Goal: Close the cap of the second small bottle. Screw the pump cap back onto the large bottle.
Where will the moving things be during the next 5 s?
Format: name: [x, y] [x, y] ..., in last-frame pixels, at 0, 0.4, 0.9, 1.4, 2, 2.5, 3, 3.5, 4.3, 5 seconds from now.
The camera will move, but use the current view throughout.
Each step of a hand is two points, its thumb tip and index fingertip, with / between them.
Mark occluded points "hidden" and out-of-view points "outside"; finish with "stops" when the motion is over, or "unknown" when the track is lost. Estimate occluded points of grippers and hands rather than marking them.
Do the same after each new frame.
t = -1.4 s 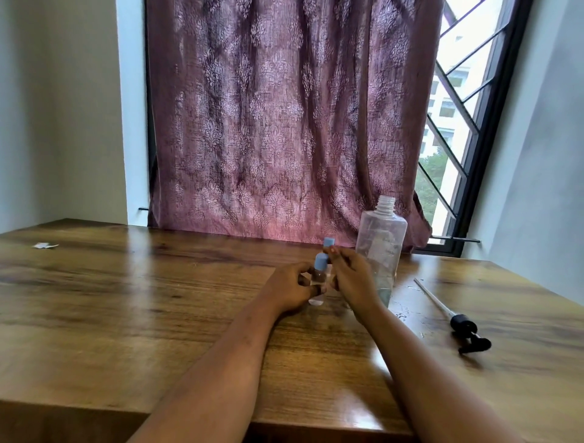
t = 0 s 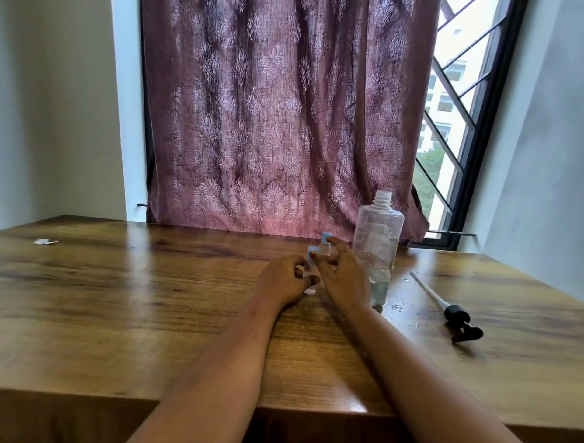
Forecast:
small clear bottle with blue cap: [311, 270] [299, 256] [299, 248] stops
black pump cap with white tube: [455, 315] [455, 315] [455, 315] [455, 315] [460, 247] [467, 148] [469, 80] [456, 77] [406, 100] [369, 185]
large clear labelled bottle: [377, 251] [377, 251] [377, 251] [377, 251] [369, 249] [358, 244] stops
left hand: [317, 276]/[310, 265] [306, 263]/[298, 257] [305, 265]/[295, 255] [331, 242]/[317, 229] [385, 274]/[346, 229] [376, 272]/[335, 224] [359, 267]/[343, 223] [352, 266]/[345, 223] [360, 267]/[343, 227] [385, 265]/[343, 221]
right hand: [314, 252]/[326, 236] [314, 270]/[314, 262] [312, 264]/[313, 254] [425, 233]/[421, 238] [445, 256]/[464, 236] [443, 166]/[475, 138] [454, 104]/[463, 76] [442, 99]/[451, 71] [389, 116]/[405, 73] [351, 190]/[372, 180]

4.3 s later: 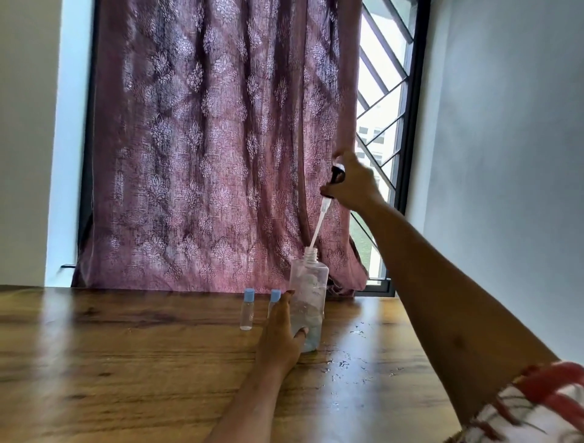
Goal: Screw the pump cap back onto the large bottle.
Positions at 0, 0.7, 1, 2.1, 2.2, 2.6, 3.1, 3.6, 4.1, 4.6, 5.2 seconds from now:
black pump cap with white tube: [336, 178] [312, 245] [297, 245] [314, 250] stops
left hand: [308, 326]/[291, 286] [330, 322]/[291, 280] [320, 319]/[279, 280] [331, 325]/[294, 283] [329, 322]/[296, 284] [325, 325]/[296, 286] [326, 325]/[301, 287] [326, 324]/[304, 288] [326, 325]/[303, 290] [326, 322]/[301, 289] [325, 323]/[299, 297]
right hand: [323, 191]/[334, 158] [296, 251]/[314, 241] [282, 256]/[295, 239] [316, 252]/[311, 244] [314, 254]/[315, 245] [317, 252]/[312, 244] [320, 250]/[311, 246] [320, 249]/[314, 243] [311, 251]/[309, 248] [308, 249]/[312, 246] [336, 254]/[330, 247]

